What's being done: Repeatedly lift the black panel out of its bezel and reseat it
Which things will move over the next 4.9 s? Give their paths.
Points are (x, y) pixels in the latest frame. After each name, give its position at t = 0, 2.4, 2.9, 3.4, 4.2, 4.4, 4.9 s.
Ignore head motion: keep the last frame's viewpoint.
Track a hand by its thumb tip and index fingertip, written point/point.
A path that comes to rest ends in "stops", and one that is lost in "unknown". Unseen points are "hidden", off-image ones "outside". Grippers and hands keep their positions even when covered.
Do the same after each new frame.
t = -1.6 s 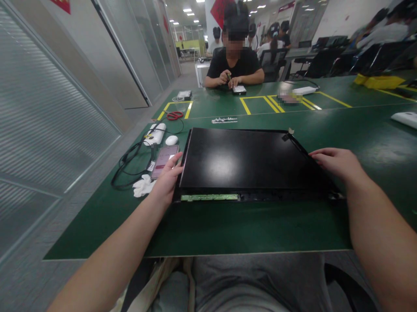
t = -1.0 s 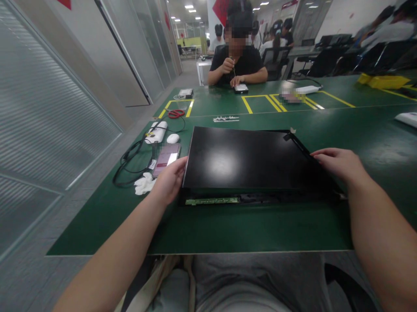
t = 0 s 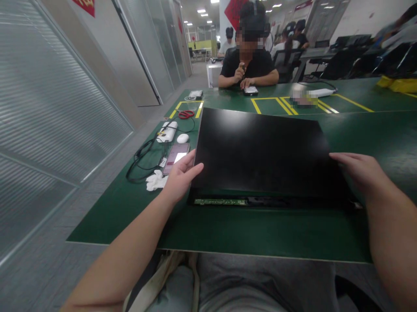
black display panel: (263, 153) (362, 141) (351, 135) (339, 127) (267, 147) (254, 148) (255, 157)
left hand: (207, 166)/(207, 148) (207, 175)/(209, 175) (207, 175)/(208, 176) (207, 168)/(206, 164) (194, 162)/(194, 152) (194, 165)/(194, 151) (199, 177)/(196, 155)
right hand: (328, 155)/(329, 156) (364, 165)/(383, 162) unknown

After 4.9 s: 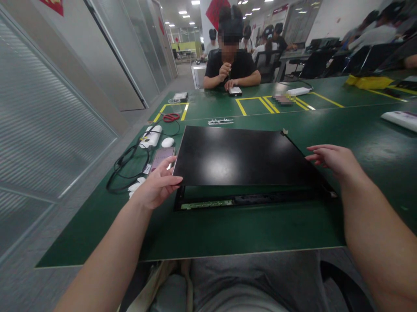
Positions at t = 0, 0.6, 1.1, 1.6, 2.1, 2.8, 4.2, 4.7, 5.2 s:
left hand: (184, 181)/(180, 159) (184, 183)/(179, 162) (186, 183)/(182, 162) (188, 184)/(182, 162) (189, 184)/(182, 164) (191, 186)/(184, 167) (196, 180)/(188, 164) stops

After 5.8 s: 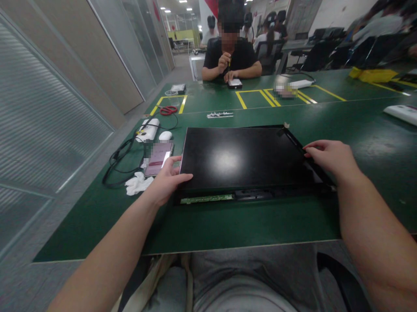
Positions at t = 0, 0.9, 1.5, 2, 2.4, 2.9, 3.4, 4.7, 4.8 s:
left hand: (196, 177)/(185, 159) (189, 174)/(187, 166) (190, 176)/(188, 168) (190, 176)/(188, 167) (182, 169)/(180, 160) (195, 194)/(194, 188) (194, 193)/(194, 192) (182, 170)/(185, 166) (181, 172)/(184, 166)

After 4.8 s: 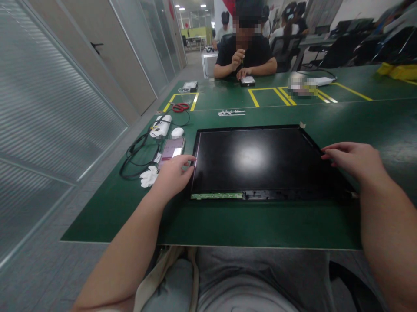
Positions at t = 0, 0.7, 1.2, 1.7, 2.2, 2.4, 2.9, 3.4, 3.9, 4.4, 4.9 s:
black display panel: (260, 159) (260, 159) (260, 158) (259, 159) (258, 158) (258, 158) (258, 158) (257, 156) (256, 153) stops
left hand: (192, 167)/(195, 162) (192, 172)/(199, 169) (190, 171)/(197, 164) (190, 172)/(197, 161) (191, 172)/(197, 161) (190, 172)/(196, 161) (188, 172)/(198, 160) (195, 163)/(193, 155) (192, 159)/(187, 149) (195, 158)/(187, 149) (200, 159)/(198, 151)
right hand: (328, 154)/(322, 154) (326, 153)/(321, 154) (325, 153)/(320, 155) (327, 151)/(323, 151) (317, 157)/(314, 153) (326, 164)/(313, 155) stops

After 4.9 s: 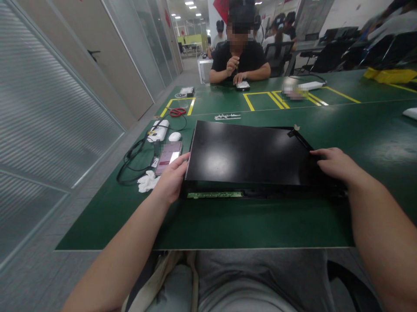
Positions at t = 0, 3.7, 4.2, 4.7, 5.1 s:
black display panel: (253, 154) (350, 132) (346, 128) (340, 123) (288, 126)
left hand: (197, 163)/(195, 155) (200, 169)/(205, 164) (204, 169)/(206, 165) (204, 167)/(203, 164) (178, 147)/(191, 151)
right hand: (318, 164)/(308, 154) (359, 150)/(371, 149) unknown

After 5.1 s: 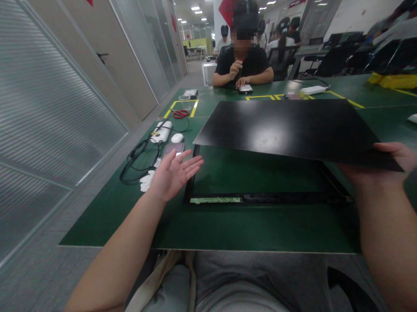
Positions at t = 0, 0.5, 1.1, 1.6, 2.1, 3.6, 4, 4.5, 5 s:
black display panel: (290, 130) (252, 144) (242, 151) (245, 155) (247, 155) (252, 158) stops
left hand: (180, 148)/(193, 152) (180, 158)/(184, 146) (185, 159)/(188, 147) (191, 162)/(186, 152) (193, 163)/(187, 153) (201, 167)/(194, 157) stops
right hand: (366, 138)/(358, 125) (333, 148)/(321, 136) (317, 156)/(320, 147) (322, 157)/(318, 153) (325, 155)/(323, 154) (324, 158)/(317, 157) (324, 159)/(317, 159) stops

